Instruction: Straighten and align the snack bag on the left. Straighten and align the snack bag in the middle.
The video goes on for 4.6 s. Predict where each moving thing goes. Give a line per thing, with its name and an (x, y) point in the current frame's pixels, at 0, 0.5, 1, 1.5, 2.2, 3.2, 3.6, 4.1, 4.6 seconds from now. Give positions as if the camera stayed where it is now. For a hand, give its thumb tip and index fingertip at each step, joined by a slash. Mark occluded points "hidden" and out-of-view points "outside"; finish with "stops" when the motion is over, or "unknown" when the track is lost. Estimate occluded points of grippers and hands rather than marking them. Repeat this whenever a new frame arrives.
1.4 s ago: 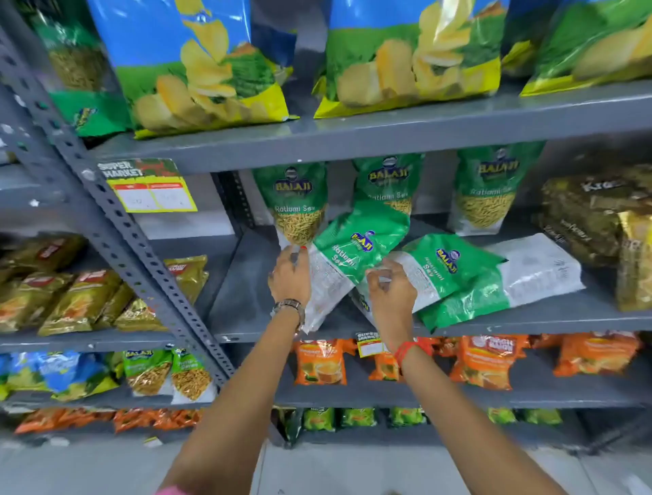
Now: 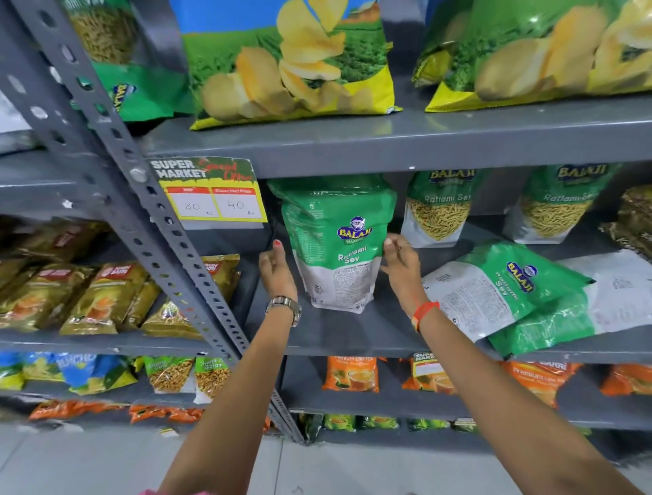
green Balaji Ratlami Sev bag: (336, 245) (336, 260) (324, 245) (326, 251) (321, 271) stops
green Balaji Ratlami Sev bag: (494, 289) (494, 289) (494, 289) (494, 289) (494, 289) (484, 288) (460, 242) (451, 237) (455, 239)
left hand: (283, 242)/(290, 249) (356, 276)/(320, 244) (286, 257)/(296, 247) (287, 248)/(297, 247) (332, 310)/(321, 304) (453, 249)/(444, 257) (414, 239)/(407, 242) (423, 250)/(409, 241) (448, 255)/(434, 238)
right hand: (385, 239)/(376, 240) (351, 272)/(370, 247) (368, 231)/(367, 223) (364, 247)/(354, 245) (441, 284)/(457, 264) (503, 308)/(514, 316) (493, 254)/(497, 243) (500, 250)/(490, 242) (457, 268)/(478, 248)

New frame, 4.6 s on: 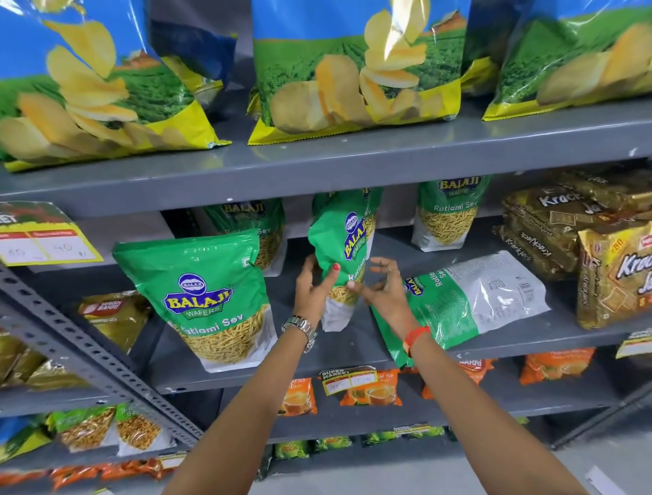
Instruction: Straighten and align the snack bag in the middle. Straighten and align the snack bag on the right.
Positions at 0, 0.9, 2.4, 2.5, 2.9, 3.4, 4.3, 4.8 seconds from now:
green Balaji Ratlami Sev bag: (343, 255) (338, 267) (337, 286) stops
green Balaji Ratlami Sev bag: (464, 304) (464, 304) (465, 293) (458, 285) (464, 237) (467, 236) (462, 244) (458, 243)
left hand: (336, 272)/(326, 255) (293, 267)/(309, 266) (455, 306)/(441, 316) (458, 290)/(429, 302) (468, 238)/(412, 232) (461, 235)/(426, 236) (444, 258)/(432, 238) (437, 243)/(428, 237)
right hand: (347, 283)/(369, 262) (384, 267)/(371, 261) unknown

